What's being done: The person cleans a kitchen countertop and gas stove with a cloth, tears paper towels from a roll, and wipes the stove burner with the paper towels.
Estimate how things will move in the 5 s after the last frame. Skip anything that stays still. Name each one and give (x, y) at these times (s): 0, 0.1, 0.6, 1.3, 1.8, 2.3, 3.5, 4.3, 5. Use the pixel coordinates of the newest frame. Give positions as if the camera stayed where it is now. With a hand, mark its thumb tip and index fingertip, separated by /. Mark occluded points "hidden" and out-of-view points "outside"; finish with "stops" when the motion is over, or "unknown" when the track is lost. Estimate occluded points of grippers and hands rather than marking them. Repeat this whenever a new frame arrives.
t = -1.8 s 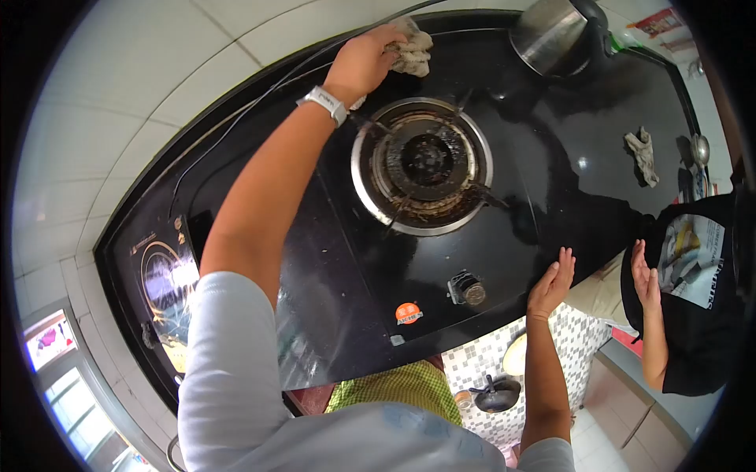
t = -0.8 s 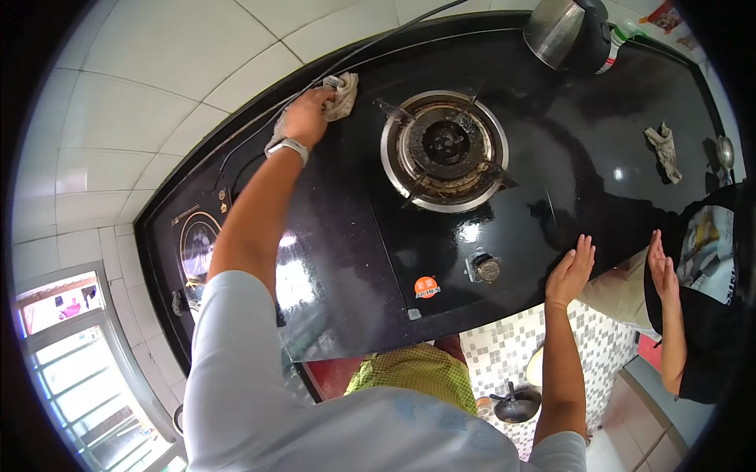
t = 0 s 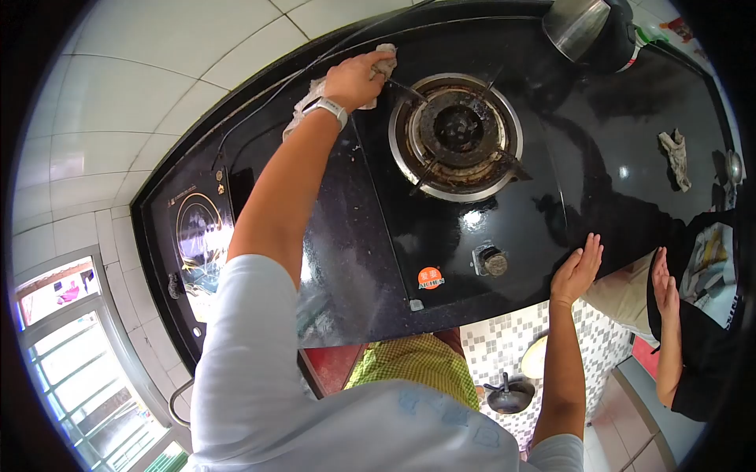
beige cleaning cloth: (345, 87) (345, 89) (319, 141) (330, 188) (359, 136) (337, 170) (391, 98) (385, 99) (347, 208)
left hand: (381, 75)/(387, 54) (380, 76)/(386, 52) (364, 143)/(380, 119) (371, 194)/(380, 168) (390, 95)/(380, 81) (391, 154)/(388, 135) (435, 77)/(432, 67) (428, 63)/(427, 52) (359, 190)/(347, 177)

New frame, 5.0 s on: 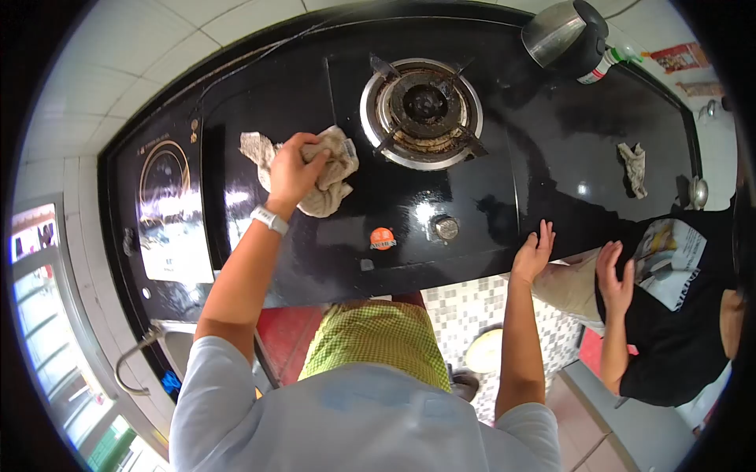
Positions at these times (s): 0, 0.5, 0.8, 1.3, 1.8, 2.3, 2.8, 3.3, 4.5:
beige cleaning cloth: (314, 171) (296, 197) (308, 206) (312, 216) (312, 216) (312, 216) (312, 216) (312, 216) hidden
white paper towel roll: hidden hidden hidden hidden (647, 394) (647, 394) (647, 394) (647, 394) (671, 384)
left hand: (329, 150)/(320, 137) (335, 232)/(313, 217) (313, 267)/(295, 242) (319, 295)/(317, 278) (488, 353)/(492, 344) (571, 394)/(573, 391) (602, 396)/(600, 397) (629, 371)/(628, 370) (670, 367)/(662, 368)
right hand: (536, 232)/(548, 216) (337, 246)/(330, 210) (341, 255)/(337, 239) (475, 331)/(476, 320) (450, 429)/(447, 426) (493, 431)/(495, 427) (516, 405)/(518, 403) (589, 401)/(586, 400) (665, 384)/(668, 391)

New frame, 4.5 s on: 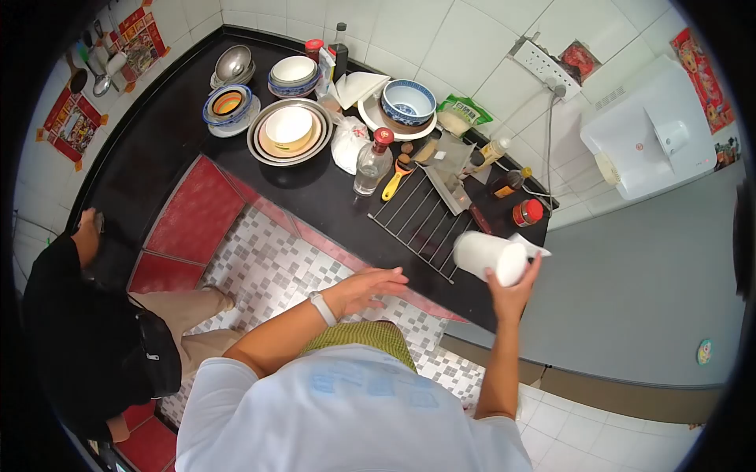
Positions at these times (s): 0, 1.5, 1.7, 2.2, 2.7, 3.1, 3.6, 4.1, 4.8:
white paper towel roll: (490, 257) (371, 278) (364, 271) (353, 275) (345, 269) (376, 267) (444, 281) (481, 296) (496, 289)
wad of white paper towels: hidden (496, 225) (456, 230) (439, 239) (416, 252) (475, 251) (471, 299) (506, 267) (529, 281)
left hand: (397, 267)/(404, 278) (354, 270)/(379, 268) (353, 271)/(375, 258) (336, 286)/(365, 263) (324, 262)/(349, 253) (357, 259)/(378, 259) (425, 259)/(444, 272) (474, 296)/(473, 286) (499, 268)/(502, 265)
right hand: (487, 269)/(536, 251) (574, 199)/(556, 183) (490, 213)/(489, 210) (381, 269)/(378, 259) (441, 243)/(435, 230) (505, 242)/(499, 229) (465, 294)/(467, 275) (507, 279)/(507, 265) (521, 299)/(529, 265)

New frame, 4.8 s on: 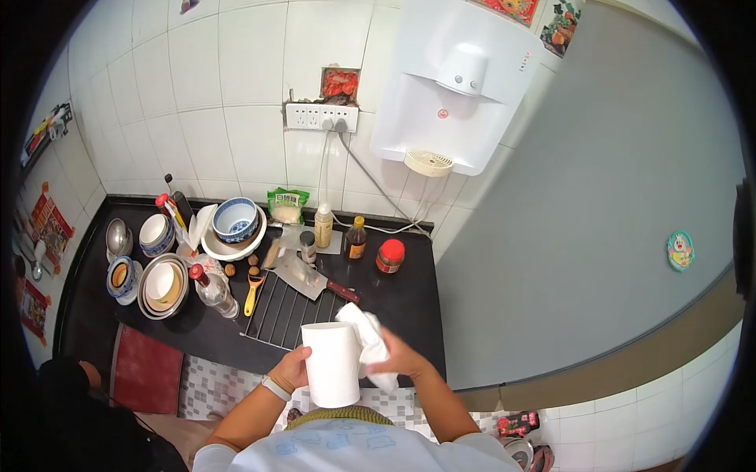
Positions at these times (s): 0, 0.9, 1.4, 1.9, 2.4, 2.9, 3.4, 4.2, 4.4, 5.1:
white paper towel roll: (331, 363) (350, 365) (370, 351) (386, 326) (386, 332) (386, 332) hidden hidden hidden hidden
wad of white paper towels: (370, 340) (386, 359) (409, 356) (417, 352) (415, 357) (301, 428) outside hidden hidden hidden
left hand: (308, 347)/(333, 338) (346, 364)/(344, 344) (376, 362)/(362, 334) (393, 342)/(373, 310) (363, 354)/(348, 330) (259, 454)/(256, 449) outside unknown
right hand: (366, 361)/(366, 323) (380, 363)/(376, 340) (402, 353)/(396, 345) (416, 348)/(412, 333) (416, 354)/(416, 336) (294, 417)/(283, 399) outside unknown

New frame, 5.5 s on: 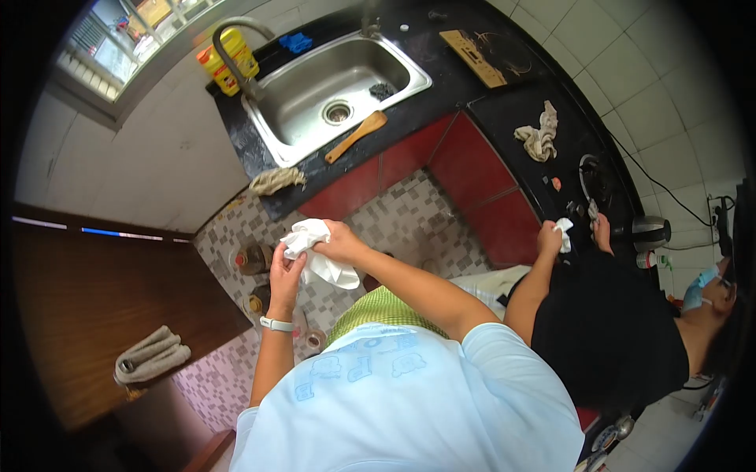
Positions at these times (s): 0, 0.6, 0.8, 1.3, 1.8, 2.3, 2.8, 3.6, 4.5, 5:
wad of white paper towels: (317, 250) (427, 122) (483, 112) (561, 146) (622, 197) (608, 195) (617, 198) (607, 192) (610, 192) (602, 187)
left hand: (305, 252)/(294, 232) (412, 111)/(410, 108) (470, 100)/(469, 96) (529, 120)/(529, 118) (528, 113)/(532, 110) (533, 109)/(537, 107) (527, 105)/(531, 103) stops
right hand: (313, 243)/(305, 226) (446, 111)/(429, 109) (496, 108)/(481, 107) (562, 139)/(567, 144) (631, 196)/(632, 191) (614, 192)/(610, 188) (624, 196)/(623, 193) (609, 190)/(610, 190) (614, 189)/(614, 187) (604, 182)/(604, 181)

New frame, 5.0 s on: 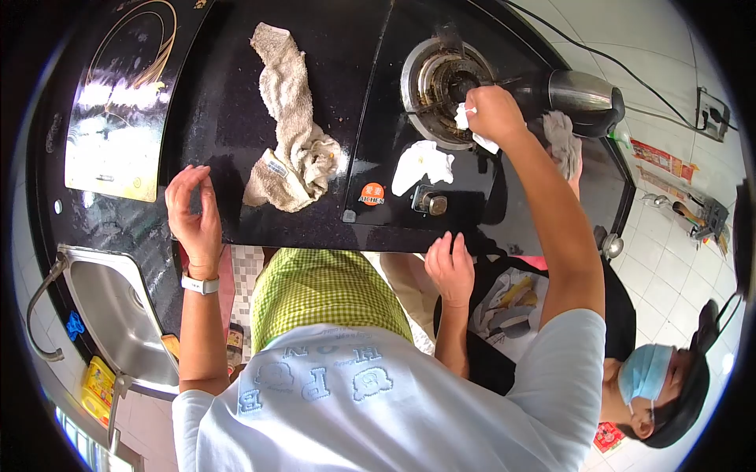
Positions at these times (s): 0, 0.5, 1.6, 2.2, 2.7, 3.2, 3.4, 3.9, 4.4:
wad of white paper towels: (472, 124) (496, 119) (459, 112) (490, 132) (479, 205) (343, 234) (313, 222) (311, 210) (322, 230)
small white paper scrap: hidden hidden hidden hidden (484, 118) (484, 118) (484, 118) (509, 103) hidden
right hand: (474, 110)/(473, 106) (514, 105)/(520, 93) (465, 100)/(468, 88) (491, 125)/(492, 114) (493, 183)/(503, 152) (460, 171)/(457, 162) (512, 140)/(513, 138) (510, 111)/(510, 116) (349, 234)/(354, 230)

